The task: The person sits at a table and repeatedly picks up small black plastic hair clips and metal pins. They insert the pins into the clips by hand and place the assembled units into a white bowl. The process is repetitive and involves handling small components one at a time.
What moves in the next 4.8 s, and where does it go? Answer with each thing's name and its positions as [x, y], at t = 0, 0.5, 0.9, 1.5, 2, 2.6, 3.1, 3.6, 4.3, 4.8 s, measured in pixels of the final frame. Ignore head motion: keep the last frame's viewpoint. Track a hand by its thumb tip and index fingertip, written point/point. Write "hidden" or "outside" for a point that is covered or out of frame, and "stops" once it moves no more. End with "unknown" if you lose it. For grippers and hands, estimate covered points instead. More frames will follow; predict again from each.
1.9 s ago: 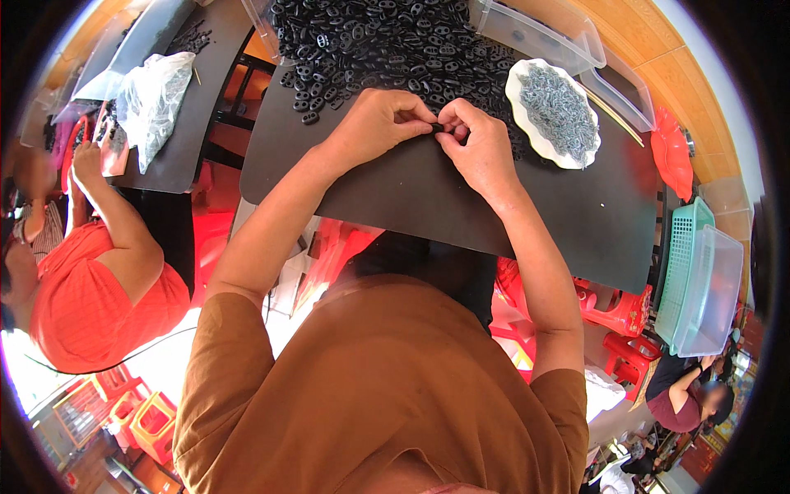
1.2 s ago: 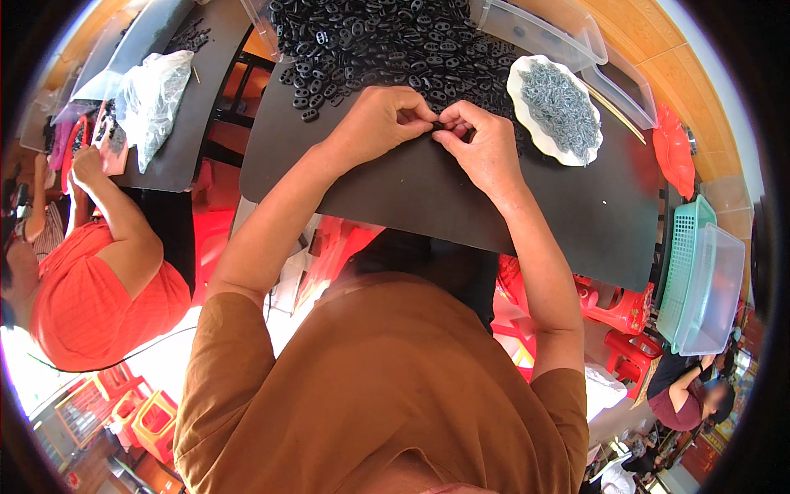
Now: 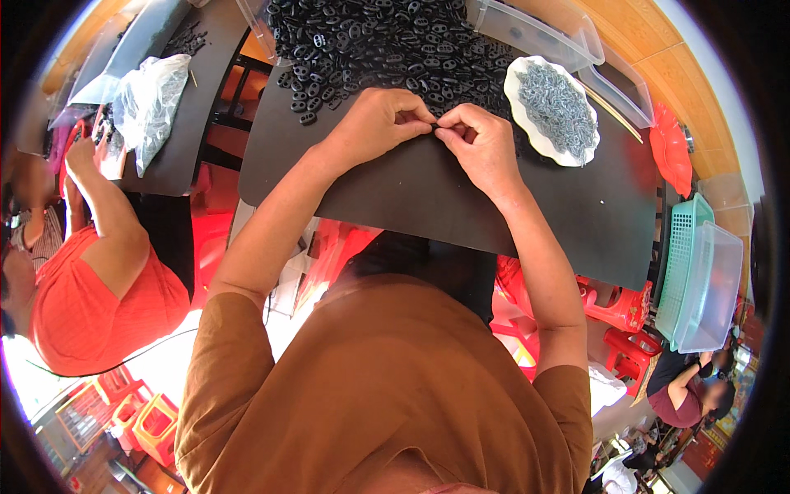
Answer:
black oval plastic clip: [434, 126] outside hidden hidden hidden hidden hidden hidden hidden hidden
small metal spring pin: hidden hidden hidden hidden hidden [525, 95] [465, 93] [462, 100] stops
left hand: [426, 125]/[429, 119] [423, 116]/[429, 105] [432, 127]/[433, 118] [434, 119]/[436, 112] [439, 119]/[442, 113] [453, 102]/[458, 106] [446, 98]/[450, 98] [454, 103]/[456, 98] [449, 100]/[447, 96] [453, 110]/[454, 107]
right hand: [441, 132]/[445, 126] [559, 7]/outside [474, 102]/[476, 97] [531, 99]/[531, 87] [541, 99]/[541, 95] [533, 96]/[537, 95] [469, 107]/[471, 101] [462, 106]/[465, 103] stops

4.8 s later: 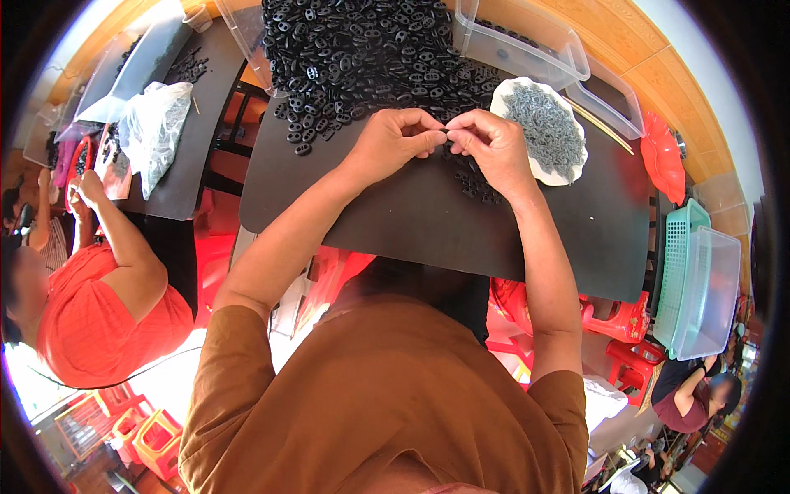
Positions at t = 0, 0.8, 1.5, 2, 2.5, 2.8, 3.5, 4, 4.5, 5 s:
small black plastic clip insert: [446, 131] [445, 127] [445, 132] [448, 124] [434, 142] [422, 156] stops
small metal spring pin: [446, 128] [449, 124] [446, 129] [449, 122] [434, 140] [420, 155] stops
black oval plastic clip: hidden hidden hidden hidden hidden hidden [403, 113] [403, 128] [409, 146] [412, 151]
left hand: [440, 137]/[441, 134] [439, 129]/[438, 127] [442, 137]/[439, 137] [443, 129]/[444, 129] [416, 147]/[420, 138] [376, 133]/[381, 123] [401, 116]/[402, 106] [395, 126]/[400, 124] [400, 149]/[403, 142] [403, 156]/[408, 145]
right hand: [452, 134]/[449, 131] [456, 125]/[456, 122] [452, 132]/[454, 130] [452, 126]/[455, 112] [443, 149]/[441, 136] [431, 157]/[431, 150] [431, 164]/[427, 156] [430, 158]/[430, 151] stops

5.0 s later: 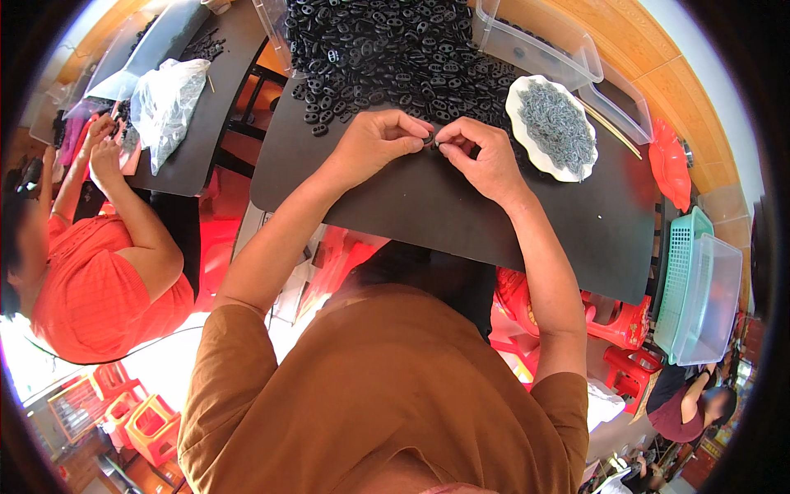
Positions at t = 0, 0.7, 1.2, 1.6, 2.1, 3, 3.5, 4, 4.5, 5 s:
right hand: [443, 148]/[441, 140] [441, 152]/[439, 144] [441, 146]/[439, 130] [438, 147]/[441, 128] [439, 145]/[442, 130] [440, 150]/[444, 142] [442, 149]/[447, 143] [445, 151]/[447, 148] [444, 153]/[448, 151] [527, 36]/[527, 29]

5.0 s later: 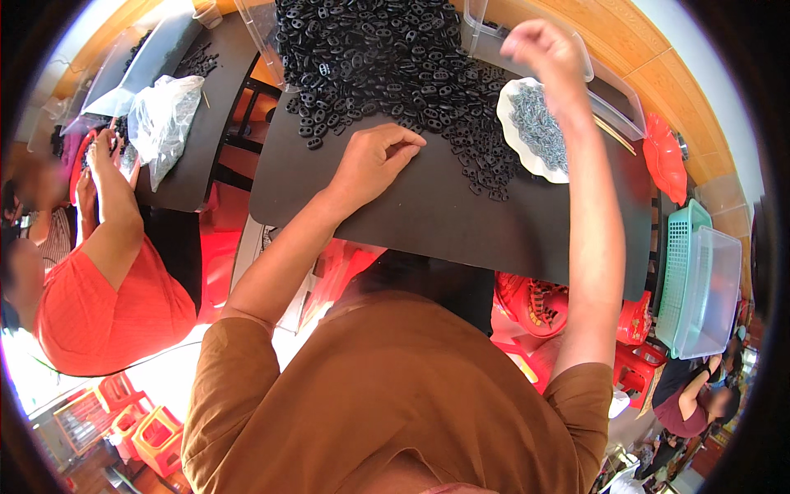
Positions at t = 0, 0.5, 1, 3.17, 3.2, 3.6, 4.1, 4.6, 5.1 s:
left hand: [416, 149]/[419, 143] [431, 161]/[436, 148] [436, 146]/[438, 141] [521, 108]/[522, 104] [521, 107]/[521, 103] [445, 100]/[445, 95] [410, 151]/[413, 144] [428, 174]/[434, 168] [434, 190]/[442, 178]
right hand: [513, 39]/[513, 32] [491, 124]/[493, 121] [457, 154]/[457, 145] [450, 170]/[456, 157] [450, 170]/[455, 157] [474, 145]/[473, 139] [451, 150]/[449, 139] [470, 143]/[471, 135] [473, 141]/[475, 130]

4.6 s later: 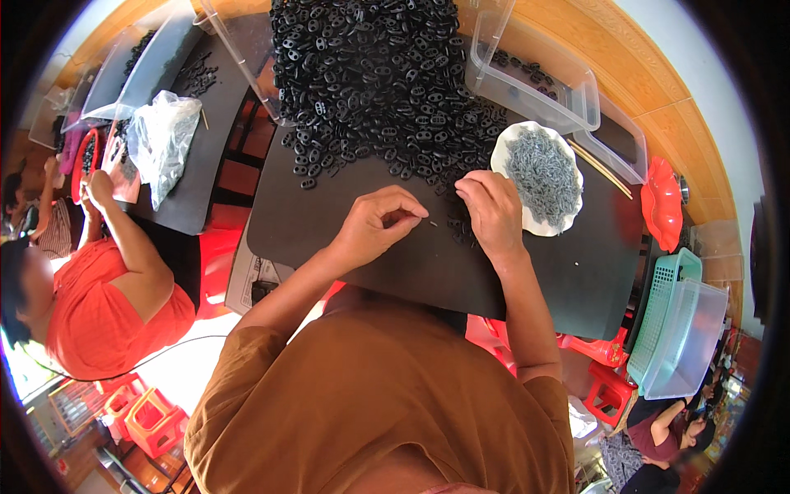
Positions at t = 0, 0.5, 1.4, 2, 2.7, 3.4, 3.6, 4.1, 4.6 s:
small black plastic clip insert: hidden hidden [473, 175] [463, 184] [443, 202] [440, 204] [439, 204] [441, 198] [424, 215]
small metal spring pin: [433, 224] hidden hidden [439, 202] [439, 202] [438, 204] [438, 203] [439, 198] [424, 214]
left hand: [416, 219]/[422, 215] [420, 235]/[429, 225] [444, 224]/[440, 221] [437, 203]/[433, 204] [432, 206]/[436, 199] [432, 206]/[434, 200] [432, 207]/[433, 197] [426, 203]/[430, 190] [417, 218]/[420, 209]
right hand: [461, 191]/[463, 185] [464, 191]/[467, 181] [472, 177]/[474, 168] [467, 186]/[466, 179] [449, 204]/[448, 197] [444, 208]/[443, 201] [443, 209]/[442, 206] [449, 199]/[446, 193] [431, 216]/[432, 214]

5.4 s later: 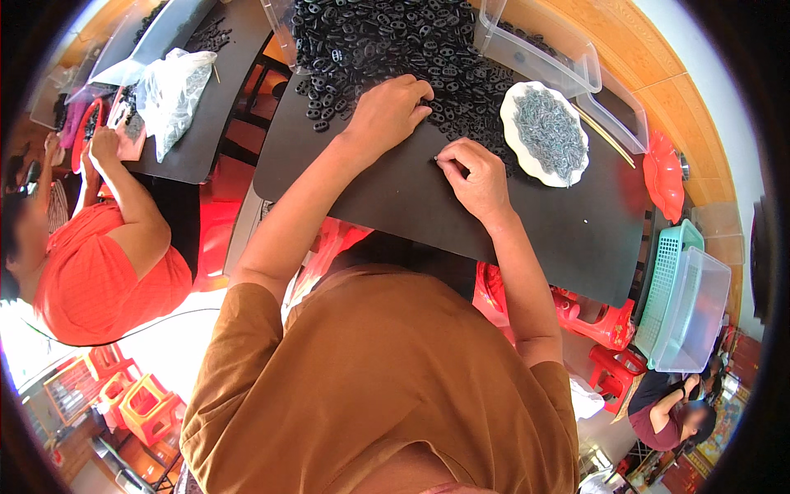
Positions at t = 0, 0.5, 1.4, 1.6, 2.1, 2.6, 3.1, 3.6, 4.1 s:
black oval plastic clip: hidden hidden [395, 135] [397, 133] [399, 143] [413, 140] [410, 135] [404, 135] hidden
left hand: [425, 111]/[424, 100] [419, 100]/[421, 92] [383, 135]/[388, 121] [395, 139]/[400, 122] [393, 146]/[398, 133] [407, 145]/[415, 134] [404, 136]/[411, 128] [402, 135]/[414, 122] [400, 131]/[418, 114]

